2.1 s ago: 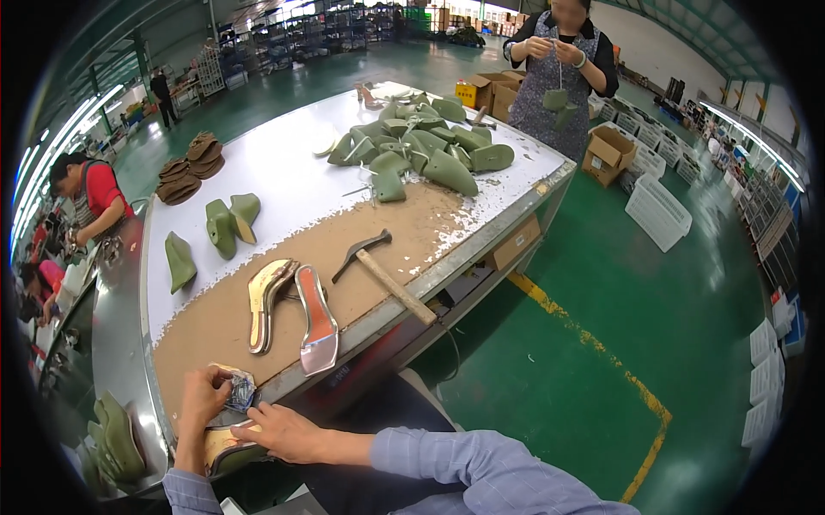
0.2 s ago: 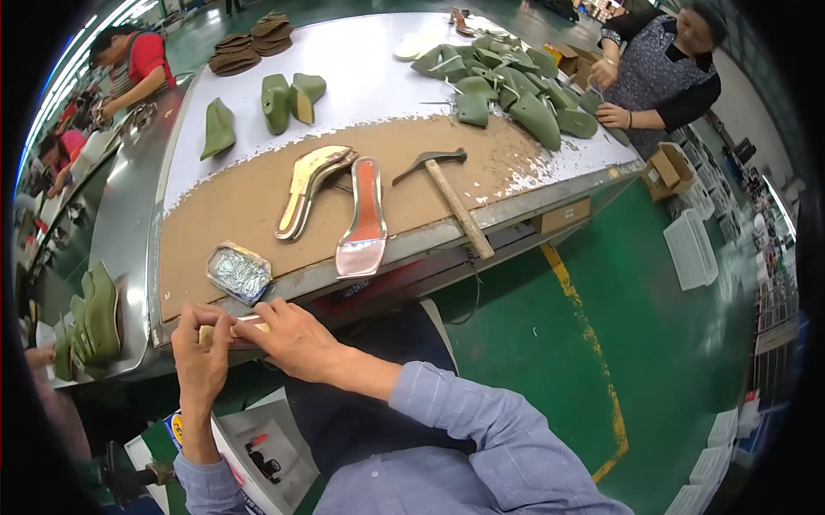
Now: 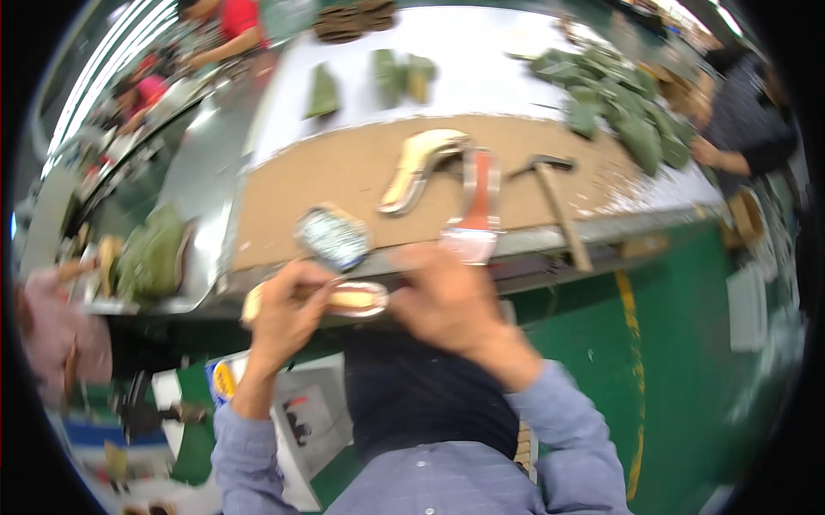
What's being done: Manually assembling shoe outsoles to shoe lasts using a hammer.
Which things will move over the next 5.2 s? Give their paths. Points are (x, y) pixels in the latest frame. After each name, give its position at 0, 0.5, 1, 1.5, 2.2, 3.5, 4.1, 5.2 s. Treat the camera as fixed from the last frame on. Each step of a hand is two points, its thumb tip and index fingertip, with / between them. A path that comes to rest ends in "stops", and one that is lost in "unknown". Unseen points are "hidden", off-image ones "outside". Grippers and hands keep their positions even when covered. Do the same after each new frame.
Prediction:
wooden-handled hammer: (557, 203) (560, 185) (535, 253) (485, 285) (471, 283) (401, 281) (474, 260) (587, 199)
green shoe last: (329, 318) hidden hidden hidden hidden hidden hidden (171, 201)
left hand: (330, 288)/(327, 283) (347, 285)/(343, 276) (358, 295)/(355, 291) (364, 297)/(360, 293) (359, 316)/(342, 278) (365, 321)/(335, 290) (367, 319)/(333, 290) (175, 212)/(158, 201)
right hand: (407, 295)/(414, 255) (581, 219)/(577, 191) (549, 311)/(552, 275) (504, 353)/(508, 311) (497, 352)/(499, 308) (474, 334)/(463, 293) (492, 334)/(502, 292) (554, 233)/(560, 209)

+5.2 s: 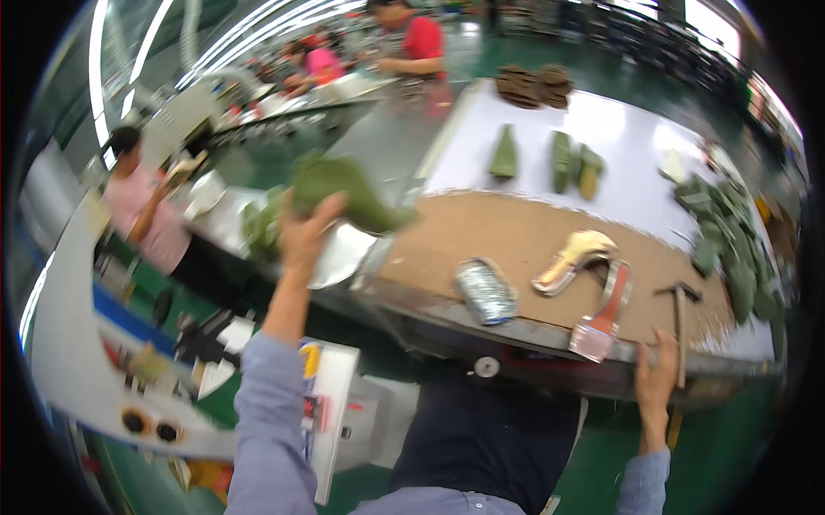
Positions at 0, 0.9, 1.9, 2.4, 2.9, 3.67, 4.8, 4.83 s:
green shoe last: (346, 196) (333, 231) stops
green shoe last: (561, 161) (561, 161) (561, 161) (528, 184) (511, 239) (448, 366) hidden hidden
yellow-lined shoe outsole: (574, 257) (572, 237) (669, 292) (676, 270) (526, 286) (427, 345) (455, 336) (455, 335)
left hand: (349, 208)/(330, 189) (541, 252)/(540, 225) (593, 212)/(584, 188) (512, 187)/(511, 189) (381, 296)/(430, 240) (485, 298)/(493, 287) (497, 349)/(494, 345) (499, 351)/(496, 348)
right hand: (644, 347)/(656, 327) (617, 289)/(626, 283) (632, 293)/(625, 280) (641, 297)/(635, 284) (533, 335)/(550, 276) (482, 371)/(482, 334) (666, 345)/(679, 327) (680, 348)/(692, 330)

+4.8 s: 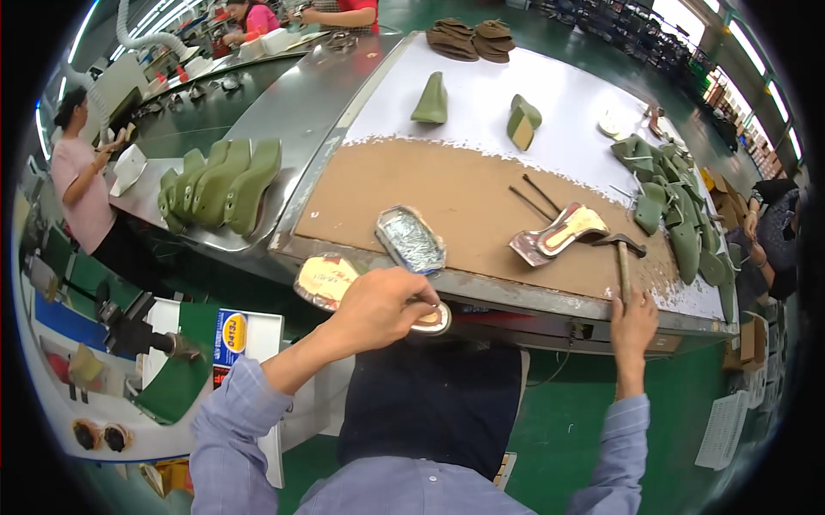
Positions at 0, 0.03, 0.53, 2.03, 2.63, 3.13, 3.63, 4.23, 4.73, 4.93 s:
wooden-handled hammer: (624, 268) (624, 268) (608, 274) (517, 327) (624, 301) (644, 333) (476, 331) (487, 329) (627, 280) (614, 276)
green shoe last: hidden hidden hidden hidden hidden hidden hidden hidden (351, 202) (271, 165)
yellow-lined shoe outsole: (370, 295) (371, 294) (362, 297) (366, 300) (362, 303) (367, 303) (362, 301) (367, 299) (302, 265) hidden
left hand: (424, 306)/(421, 302) (427, 308)/(424, 305) (417, 311)/(412, 307) (394, 334)/(404, 294) (394, 334)/(394, 298) (398, 333)/(397, 298) (397, 331)/(401, 254) (404, 333)/(401, 251) (347, 218)/(332, 161) (253, 179)/(242, 163)
right hand: (611, 299)/(624, 281) (626, 302)/(638, 285) (598, 322)/(609, 297) (515, 390)/(532, 354) (582, 379)/(615, 345) (573, 400)/(598, 369) (477, 391)/(494, 350) (486, 382)/(500, 352) (621, 323)/(630, 299) (617, 313)/(625, 293)

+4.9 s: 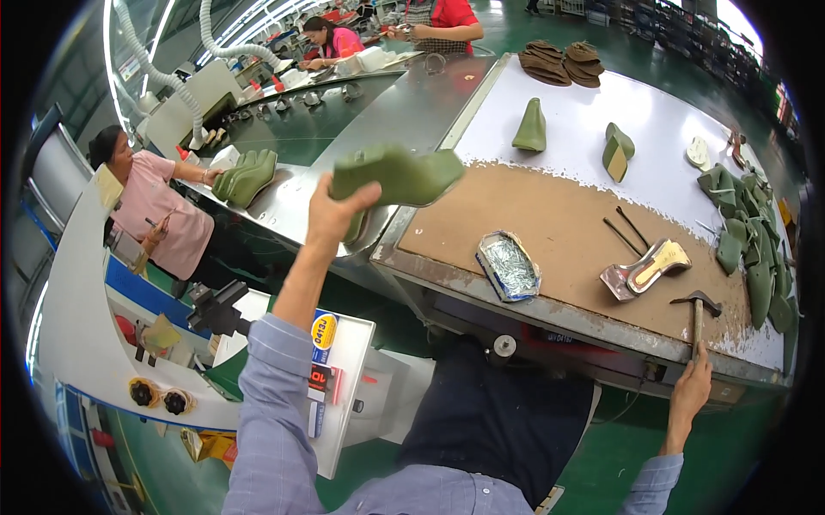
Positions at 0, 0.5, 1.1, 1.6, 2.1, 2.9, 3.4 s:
wooden-handled hammer: (697, 324) (699, 319) (702, 322) (695, 313) (596, 254) (551, 257) (684, 333)
green shoe last: (355, 225) (355, 225) (310, 177) (299, 186) stops
green shoe last: (393, 176) (381, 191) (334, 172) (427, 187) (491, 206) (435, 170) (327, 184)
yellow-lined shoe outsole: hidden hidden hidden (400, 161) (463, 167) (454, 153) (338, 196)
left hand: (375, 187)/(363, 171) (365, 211)/(339, 208) (344, 192)/(326, 167) (403, 158)/(444, 172) (466, 153)/(490, 167) (465, 191)/(423, 157) (337, 210)/(309, 204)
right hand: (693, 364)/(704, 343) (694, 361)/(699, 339) (698, 371)/(700, 348) (654, 358)/(702, 348) (576, 319)/(619, 281) (560, 313)/(576, 273) (684, 366)/(697, 355)

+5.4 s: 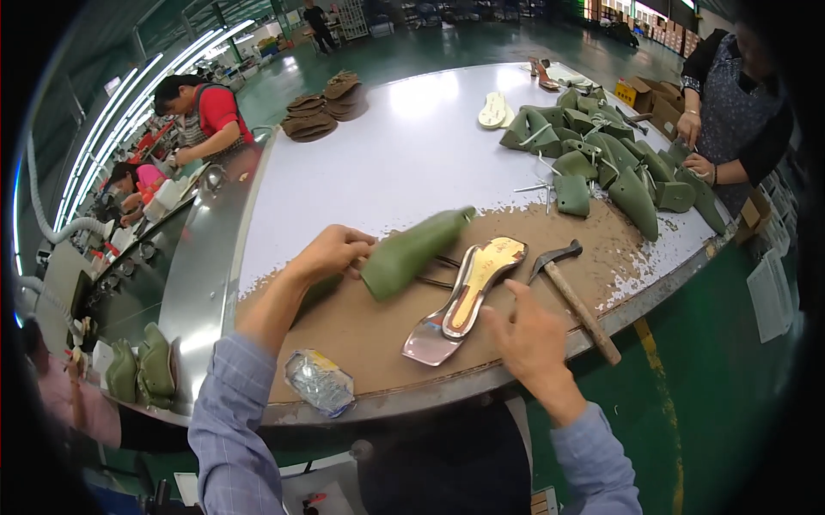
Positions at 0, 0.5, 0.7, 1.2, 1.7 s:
yellow-lined shoe outsole: (480, 281) (473, 234) (530, 231) (459, 321) (459, 260)
green shoe last: (322, 286) (301, 285) (296, 298) (279, 304) (244, 338)
left hand: (370, 253)/(371, 239) (315, 309)/(303, 266) (298, 317)/(285, 279) (284, 319)/(263, 306) (245, 347)/(251, 339)
right hand: (483, 321)/(510, 291) (501, 281)/(516, 235) (514, 272)/(522, 243) (475, 293)/(465, 285) (439, 326)/(442, 298)

